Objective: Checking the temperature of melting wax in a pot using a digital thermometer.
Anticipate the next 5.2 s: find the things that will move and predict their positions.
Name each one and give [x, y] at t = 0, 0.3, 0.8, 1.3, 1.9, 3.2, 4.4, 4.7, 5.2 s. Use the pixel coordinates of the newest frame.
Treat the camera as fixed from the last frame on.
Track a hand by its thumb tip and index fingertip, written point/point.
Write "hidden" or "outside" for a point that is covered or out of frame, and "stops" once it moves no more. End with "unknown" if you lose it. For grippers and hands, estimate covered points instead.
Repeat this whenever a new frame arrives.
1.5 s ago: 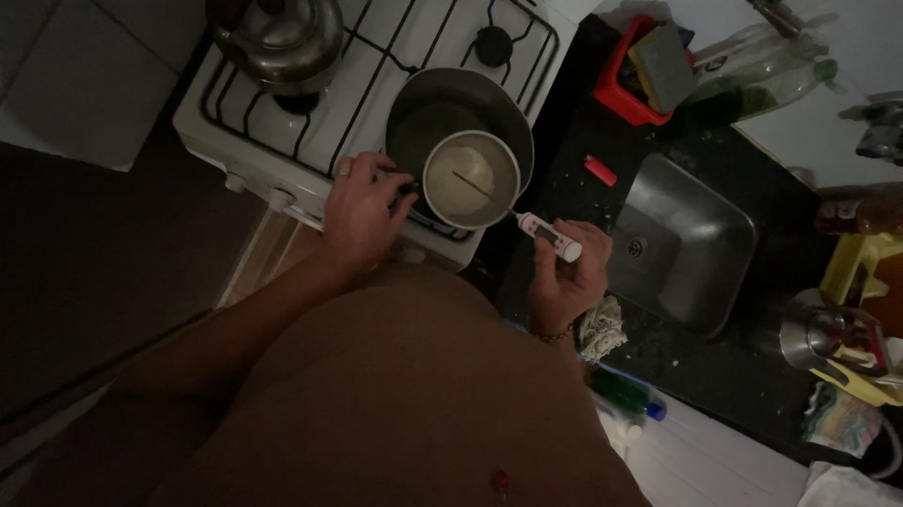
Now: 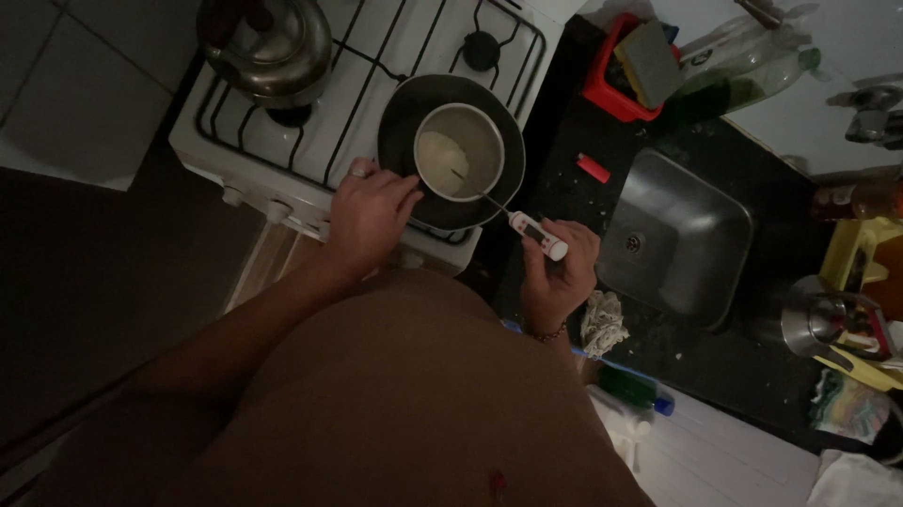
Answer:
white digital probe thermometer: [535, 234] [534, 234] [533, 233] [533, 232] [528, 237] [526, 235] [544, 250] stops
small metal wax pot: [459, 152] [459, 154] [458, 153] [460, 153] [465, 154] [456, 153] [473, 179] stops
left hand: [415, 197]/[416, 183] [417, 197]/[414, 185] [416, 196]/[415, 183] [415, 197]/[413, 181] [421, 196]/[420, 182] [395, 200]/[394, 190] [428, 219]/[427, 205] stops
right hand: [527, 234]/[546, 223] [526, 235]/[546, 224] [526, 234]/[544, 224] [523, 234]/[544, 223] [515, 239]/[538, 228] [507, 241]/[533, 226] [535, 248]/[556, 240] stops

